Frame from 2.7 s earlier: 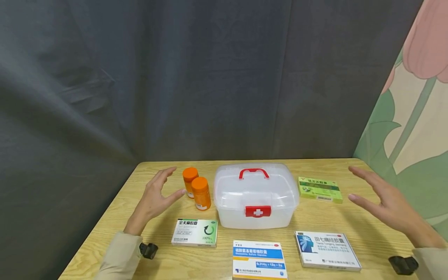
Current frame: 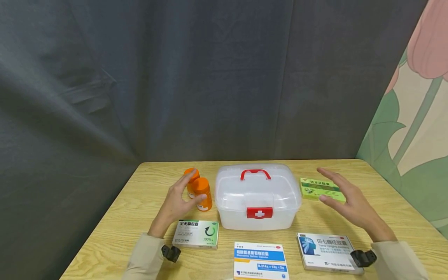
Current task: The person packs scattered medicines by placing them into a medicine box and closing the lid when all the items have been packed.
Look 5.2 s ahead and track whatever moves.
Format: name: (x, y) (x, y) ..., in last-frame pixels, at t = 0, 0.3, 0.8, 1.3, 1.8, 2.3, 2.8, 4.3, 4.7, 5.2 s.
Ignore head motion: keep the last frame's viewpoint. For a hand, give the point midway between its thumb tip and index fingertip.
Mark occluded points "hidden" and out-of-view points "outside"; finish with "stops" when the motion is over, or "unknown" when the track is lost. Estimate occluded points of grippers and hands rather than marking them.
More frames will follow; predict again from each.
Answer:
left hand: (206, 184) (207, 184) (213, 186) (218, 188) (222, 191) (225, 195) (226, 194) (225, 190) stops
right hand: (323, 183) (322, 183) (316, 185) (310, 188) (306, 189) (304, 192) (302, 195) (301, 191) stops

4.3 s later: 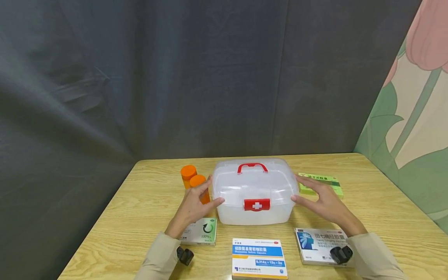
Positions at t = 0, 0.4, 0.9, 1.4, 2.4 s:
clear medicine box lid with red handle: (255, 179) (255, 179) (254, 177) (254, 174) (254, 168)
left hand: (223, 187) (222, 188) (222, 185) (222, 182) (221, 176)
right hand: (298, 187) (299, 187) (299, 185) (299, 181) (301, 175)

